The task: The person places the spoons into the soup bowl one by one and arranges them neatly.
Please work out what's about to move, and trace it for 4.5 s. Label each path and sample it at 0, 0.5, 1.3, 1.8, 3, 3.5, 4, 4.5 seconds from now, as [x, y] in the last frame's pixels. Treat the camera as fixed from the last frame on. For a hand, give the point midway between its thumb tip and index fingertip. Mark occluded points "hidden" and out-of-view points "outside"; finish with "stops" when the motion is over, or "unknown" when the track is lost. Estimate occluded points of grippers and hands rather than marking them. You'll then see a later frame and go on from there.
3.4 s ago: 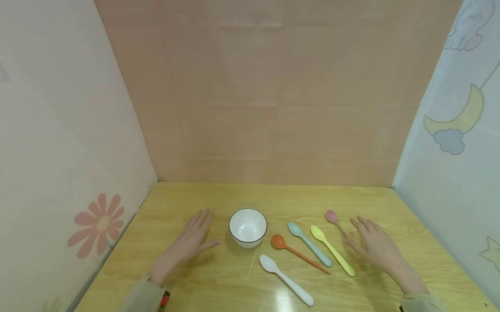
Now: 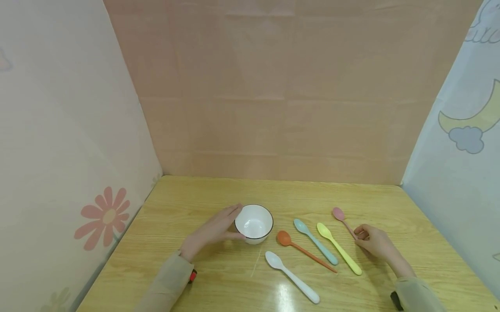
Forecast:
pink spoon: [349, 228] [349, 228] [349, 227] [345, 222] [331, 211] [319, 210] [312, 210] [305, 211]
right hand: [362, 240] [363, 241] [363, 238] [360, 232] [346, 223] [335, 221] [327, 221] [320, 221]

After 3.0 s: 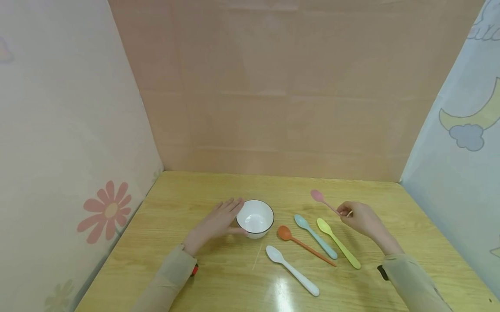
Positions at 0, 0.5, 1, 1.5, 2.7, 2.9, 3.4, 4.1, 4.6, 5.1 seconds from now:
pink spoon: [331, 207] [320, 206] [313, 206] [306, 207] [291, 208] [287, 208] [278, 212] [271, 217] [269, 219] [269, 222]
right hand: [346, 219] [335, 216] [328, 216] [321, 216] [306, 217] [302, 217] [294, 219] [287, 225] [286, 226] [283, 227]

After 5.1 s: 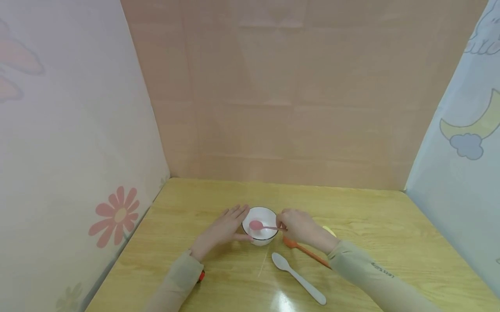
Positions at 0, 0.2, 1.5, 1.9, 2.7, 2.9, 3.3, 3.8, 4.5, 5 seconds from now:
right hand: [288, 233] [288, 233] [285, 234] [285, 232] [298, 226] [302, 225] [307, 227] [314, 230] [329, 239] [338, 244]

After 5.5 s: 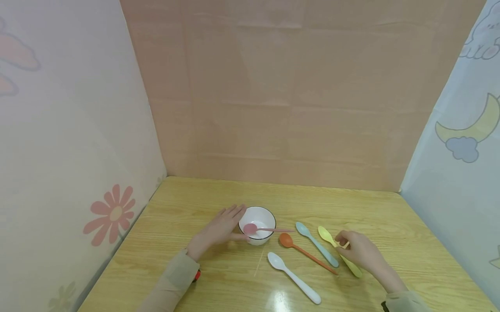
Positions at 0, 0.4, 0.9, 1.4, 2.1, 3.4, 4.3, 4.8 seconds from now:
yellow spoon: [339, 250] [339, 250] [339, 250] [339, 250] [339, 249] [339, 248] [339, 237] [337, 232]
right hand: [342, 250] [346, 254] [350, 258] [349, 261] [350, 262] [352, 259] [353, 249] [349, 244]

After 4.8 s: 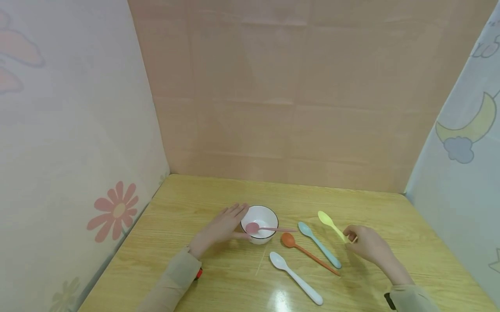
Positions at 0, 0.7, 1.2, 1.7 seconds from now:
yellow spoon: [340, 233] [337, 228] [333, 223] [326, 217]
right hand: [352, 245] [350, 239] [346, 234] [340, 229]

